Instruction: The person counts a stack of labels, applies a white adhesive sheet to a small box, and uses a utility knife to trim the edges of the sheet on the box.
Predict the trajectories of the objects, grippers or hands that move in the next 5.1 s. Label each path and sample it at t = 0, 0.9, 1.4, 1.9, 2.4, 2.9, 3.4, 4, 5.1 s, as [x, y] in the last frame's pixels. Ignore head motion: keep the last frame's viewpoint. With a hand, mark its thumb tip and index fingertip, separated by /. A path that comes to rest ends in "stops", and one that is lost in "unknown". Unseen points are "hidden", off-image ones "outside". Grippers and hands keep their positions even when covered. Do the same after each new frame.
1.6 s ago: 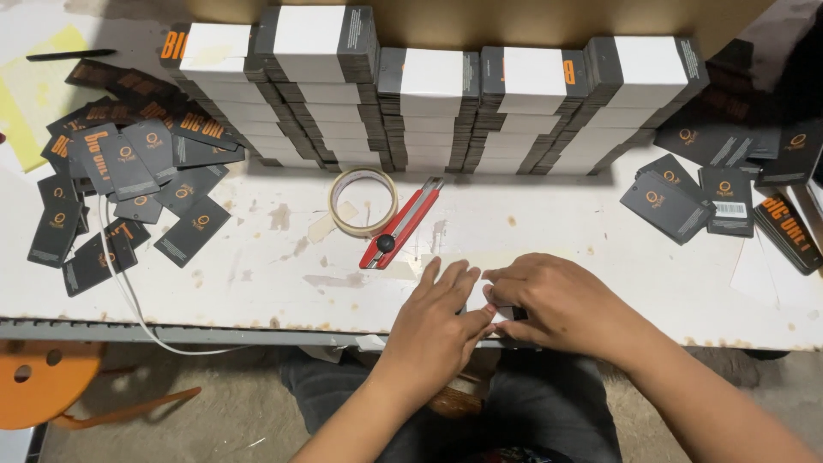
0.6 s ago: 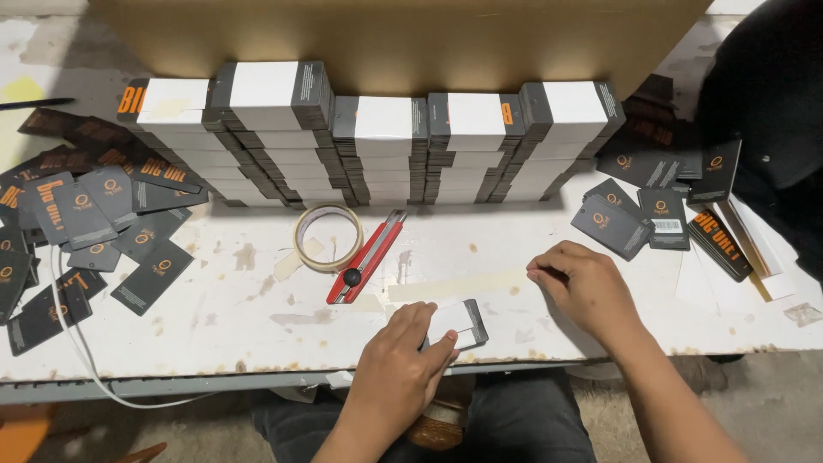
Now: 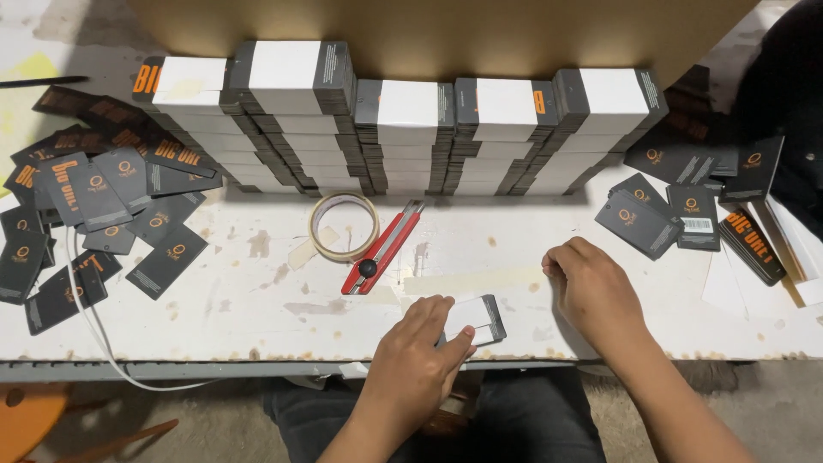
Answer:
bundle of black labels with white paper band: [467, 322] [368, 320] [330, 328] [328, 330] stops
red utility knife: [383, 248] [383, 248] [383, 248] [383, 248] [383, 248] [364, 259] stops
left hand: [469, 348]/[467, 331] [377, 341]/[368, 330] [340, 352]/[333, 341] [336, 354]/[330, 343] stops
right hand: [559, 269]/[552, 274] [556, 269]/[552, 270] [441, 322]/[442, 316] [404, 303]/[410, 312] [385, 296]/[386, 303] [376, 288]/[356, 281] [363, 289]/[366, 293] [386, 289]/[381, 296] [360, 290]/[361, 292]

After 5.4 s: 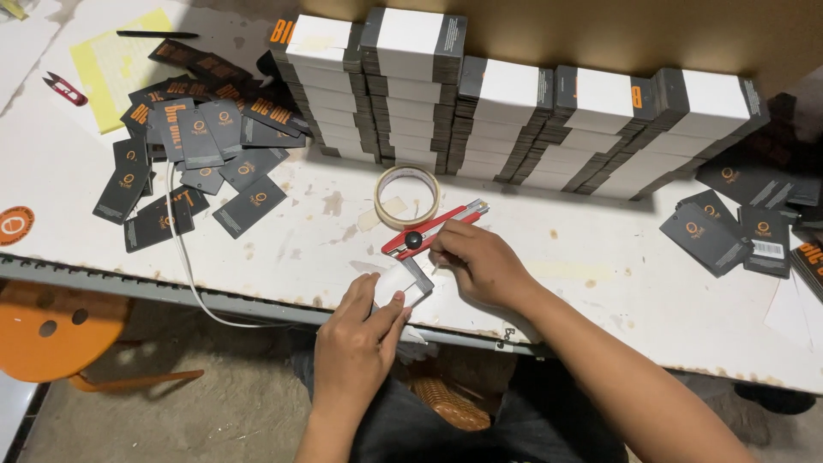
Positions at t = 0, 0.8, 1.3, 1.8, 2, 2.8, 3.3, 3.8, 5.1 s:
bundle of black labels with white paper band: [397, 288] [479, 309] [542, 307] [534, 300] [537, 301] [534, 299] [531, 300] [533, 304] [540, 300]
small piece of masking tape: [440, 268] [503, 234] [575, 216] [562, 226] [548, 241] [547, 304] [540, 302] [541, 299] [549, 297]
left hand: [404, 310]/[398, 298] [484, 331]/[479, 319] [557, 343]/[536, 280] [542, 305]/[538, 295] [539, 306]/[538, 291] [538, 308]/[538, 294] [536, 309]/[537, 294] [537, 314]/[533, 274] [540, 312]/[533, 275]
right hand: [454, 257]/[446, 264] [512, 323]/[518, 235] [556, 318]/[591, 224] [548, 308]/[574, 233] [549, 312]/[561, 246] [543, 307]/[551, 301] [539, 304]/[550, 300] [533, 287]/[548, 259] [546, 319]/[538, 268]

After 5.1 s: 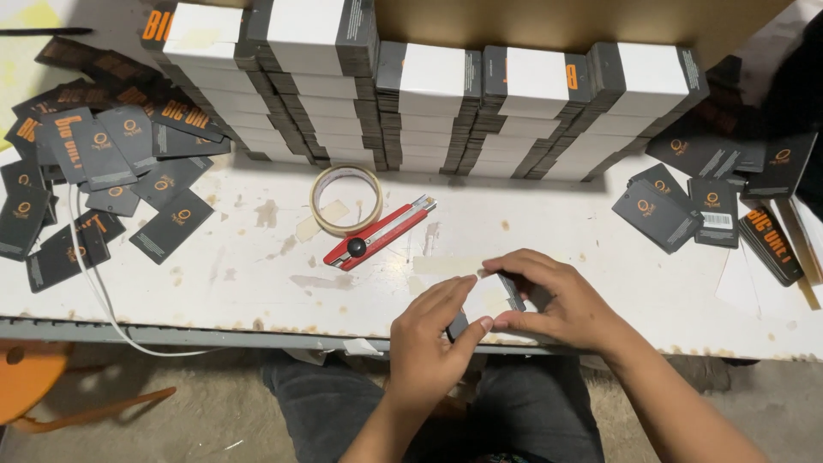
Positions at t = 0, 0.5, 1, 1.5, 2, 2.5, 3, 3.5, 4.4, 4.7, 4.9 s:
bundle of black labels with white paper band: [486, 304] [488, 307] [497, 314] [482, 312] [483, 318] [497, 322] [499, 328] [496, 325] [493, 317] [487, 326] [479, 317]
red utility knife: [379, 233] [379, 233] [379, 233] [379, 233] [455, 232] [600, 271] [489, 303] [492, 291] [525, 343] [540, 313] [573, 261]
left hand: [485, 317]/[477, 279] [497, 339]/[476, 276] [522, 337]/[493, 285] [513, 334]/[479, 283] [513, 345]/[487, 289] [516, 356]/[499, 290] [520, 353]/[499, 292] [522, 355]/[493, 305] [500, 350]/[493, 285] [526, 377]/[489, 298] [523, 359]/[485, 305]
right hand: [494, 323]/[484, 268] [498, 331]/[489, 253] [509, 359]/[517, 240] [471, 227]/[438, 213] [479, 254]/[481, 237] [612, 268]/[605, 266] [542, 296]/[528, 285] [537, 284]/[525, 276] [563, 340]/[556, 328] [564, 326]/[566, 312] [594, 304]/[590, 290]

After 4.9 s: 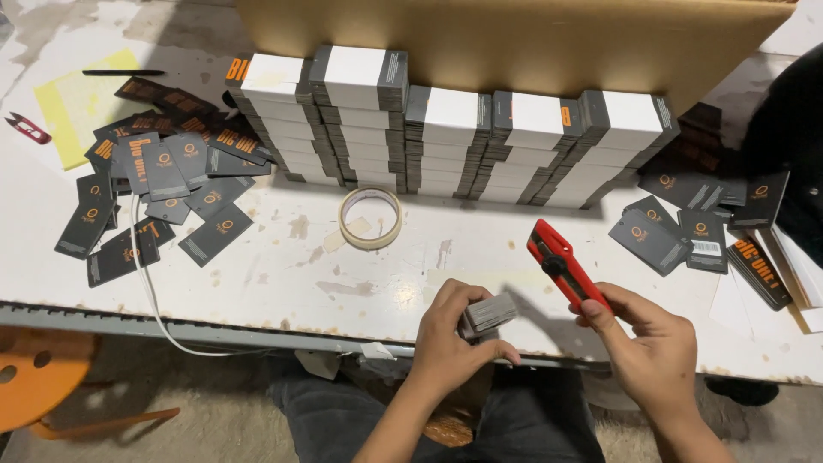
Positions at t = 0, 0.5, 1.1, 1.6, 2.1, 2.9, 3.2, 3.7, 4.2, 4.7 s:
bundle of black labels with white paper band: [486, 316] [491, 317] [486, 323] [478, 316] [471, 321] [471, 313] [466, 306] stops
red utility knife: [570, 270] [555, 286] [525, 308] [492, 328] [494, 306] [516, 292] [539, 284] [490, 278] [491, 284] [447, 306]
left hand: [525, 353]/[492, 306] [505, 328]/[495, 292] [497, 334]/[491, 295] [462, 331]/[457, 346] [474, 325]/[469, 324] [477, 331]/[465, 304] [465, 325]/[449, 300] [468, 320]/[452, 300] [470, 328]/[445, 301] [462, 328]/[442, 316]
right hand: [588, 303]/[585, 294] [573, 336]/[573, 315] [543, 342]/[540, 315] [511, 359]/[517, 335] [519, 340]/[518, 321] [539, 328]/[532, 309] [555, 320]/[551, 308] [511, 305]/[510, 290] [510, 313]/[508, 296] [477, 342]/[475, 306]

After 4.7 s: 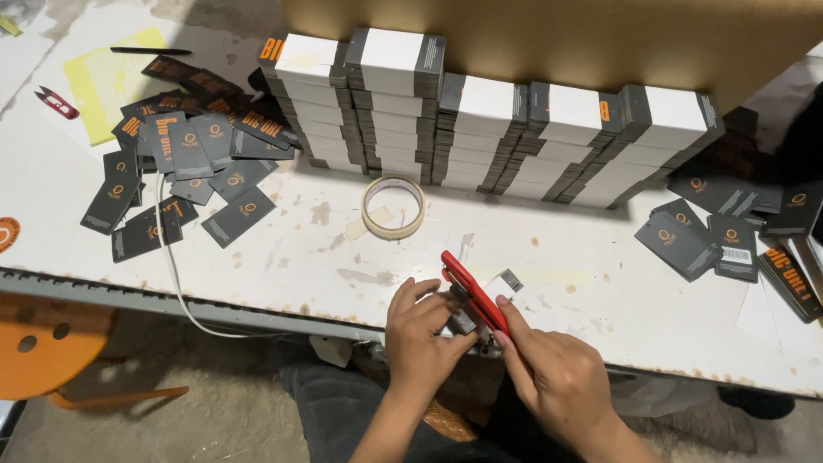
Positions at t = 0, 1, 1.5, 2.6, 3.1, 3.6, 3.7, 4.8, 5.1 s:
bundle of black labels with white paper band: [485, 301] [483, 301] [480, 321] [491, 305] stops
red utility knife: [478, 298] [461, 309] [570, 292] [525, 271] [517, 271] [490, 289] [488, 288] [536, 261] [540, 255]
left hand: [485, 323]/[466, 310] [463, 324]/[449, 329] [501, 325]/[486, 300] [504, 322]/[482, 290] [496, 321]/[482, 291] [499, 315]/[482, 302] [501, 316]/[484, 306] [496, 322]/[483, 297] [494, 321]/[481, 297]
right hand: [503, 337]/[504, 300] [485, 345]/[483, 311] [587, 331]/[591, 296] [547, 314]/[551, 279] [544, 309]/[543, 273] [520, 326]/[516, 294] [522, 327]/[520, 290] [553, 296]/[556, 263] [558, 288]/[561, 258]

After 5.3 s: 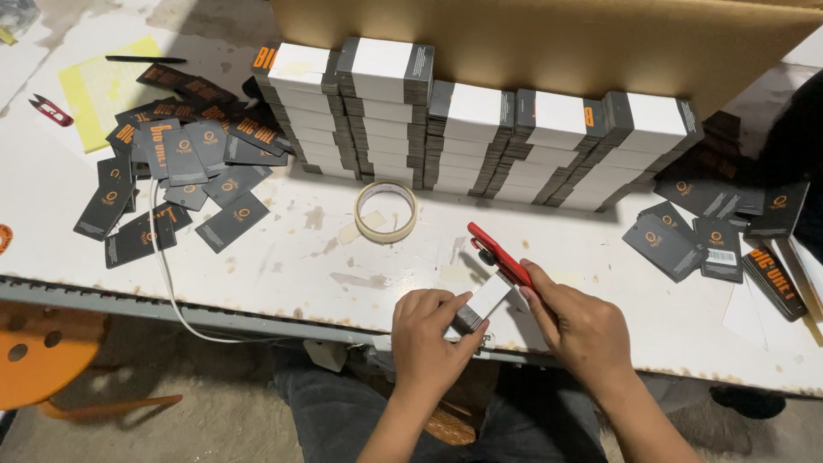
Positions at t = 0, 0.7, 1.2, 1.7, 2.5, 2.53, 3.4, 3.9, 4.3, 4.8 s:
bundle of black labels with white paper band: [482, 301] [443, 318] [471, 318] [504, 328] [501, 328] [503, 330] [522, 232] [469, 88] stops
red utility knife: [508, 262] [456, 226] [456, 226] [456, 226] [456, 226] [456, 226] [456, 226] [456, 226] [456, 226] [473, 229]
left hand: [485, 323]/[470, 299] [432, 307]/[420, 288] [467, 321]/[447, 285] [487, 322]/[486, 292] [496, 347]/[494, 311] [498, 349]/[496, 313] [442, 279]/[424, 261] [444, 288]/[433, 266] [443, 290]/[433, 271] [390, 243]/[384, 231]
right hand: [528, 293]/[526, 265] [519, 276]/[490, 239] [479, 333]/[479, 305] [498, 353]/[519, 335] [514, 347]/[511, 301] [518, 344]/[515, 305] [520, 258]/[528, 219] [476, 108]/[469, 83] [510, 139]/[529, 100] [499, 253]/[499, 246]

